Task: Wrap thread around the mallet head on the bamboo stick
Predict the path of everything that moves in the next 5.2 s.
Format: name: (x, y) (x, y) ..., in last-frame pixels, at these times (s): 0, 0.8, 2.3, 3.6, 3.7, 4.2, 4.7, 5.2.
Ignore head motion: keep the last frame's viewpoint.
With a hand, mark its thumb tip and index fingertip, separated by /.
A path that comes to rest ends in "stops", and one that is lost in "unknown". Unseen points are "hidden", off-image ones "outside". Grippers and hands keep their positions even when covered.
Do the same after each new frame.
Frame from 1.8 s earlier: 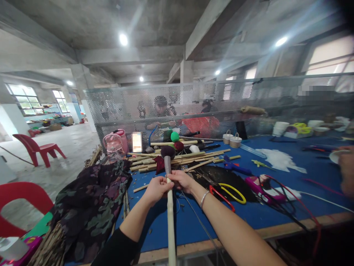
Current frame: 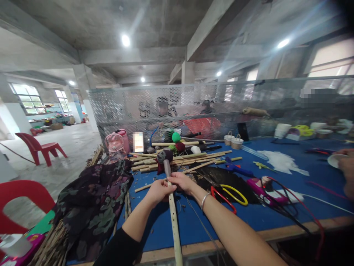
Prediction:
left hand: (177, 185)/(170, 188) (176, 184)/(177, 184) (177, 185)/(170, 188) (179, 189)/(172, 191) (179, 188)/(172, 189) stops
right hand: (167, 178)/(170, 181) (171, 176)/(171, 179) (171, 176)/(176, 180) (169, 177)/(174, 179) (171, 175)/(175, 177) (171, 175)/(174, 178) stops

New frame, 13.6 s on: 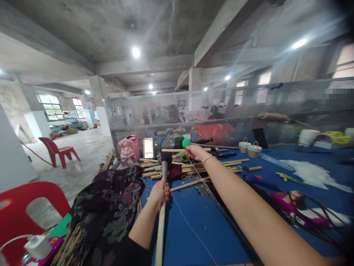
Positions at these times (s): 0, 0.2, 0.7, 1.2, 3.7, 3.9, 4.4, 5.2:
bamboo stick with yarn mallet head: (162, 208) (162, 209) (162, 207) (161, 208) (169, 209) (173, 207) (170, 205) (172, 210)
thin grey thread: (185, 220) (185, 220) (218, 179) (221, 197) (201, 216) (203, 216) (200, 212) (202, 222)
left hand: (166, 175)/(167, 183) (167, 176)/(168, 183) (165, 177)/(167, 184) (166, 177)/(167, 184) (178, 179)/(177, 189) (183, 174)/(183, 183) (177, 176)/(178, 184) (177, 176)/(182, 182)
right hand: (182, 146)/(183, 149) (180, 138)/(181, 140) (185, 116)/(187, 118) (207, 154)/(208, 159) (228, 251)/(215, 232) (189, 193)/(184, 177) (183, 183)/(182, 180) (183, 177)/(187, 180)

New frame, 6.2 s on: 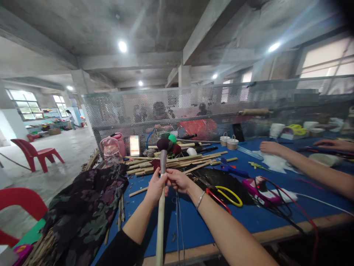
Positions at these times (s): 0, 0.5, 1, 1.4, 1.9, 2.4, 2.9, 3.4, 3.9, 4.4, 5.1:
left hand: (169, 172)/(162, 167) (167, 173)/(170, 181) (170, 180)/(169, 186) (170, 181)/(163, 186) (168, 181)/(162, 187) (168, 181)/(167, 187) (168, 179)/(167, 185) (170, 180)/(166, 181) (168, 178)/(166, 181) (167, 177)/(166, 177) (170, 180)/(166, 185)

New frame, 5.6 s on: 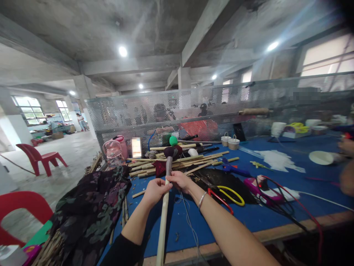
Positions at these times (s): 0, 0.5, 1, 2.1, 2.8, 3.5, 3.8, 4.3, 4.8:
bamboo stick with yarn mallet head: (165, 205) (167, 205) (165, 207) (165, 209) (170, 210) (164, 210) (162, 209) (164, 214) (164, 211)
thin grey thread: (186, 214) (187, 213) (189, 214) (190, 215) (190, 216) (190, 215) (189, 215) (189, 221) (190, 218)
left hand: (173, 184)/(167, 187) (173, 183)/(169, 188) (170, 183)/(171, 187) (172, 182)/(167, 189) (172, 183)/(169, 189) (172, 184)/(166, 180) (170, 181)/(166, 179) (170, 183)/(165, 186) (169, 186)/(171, 191)

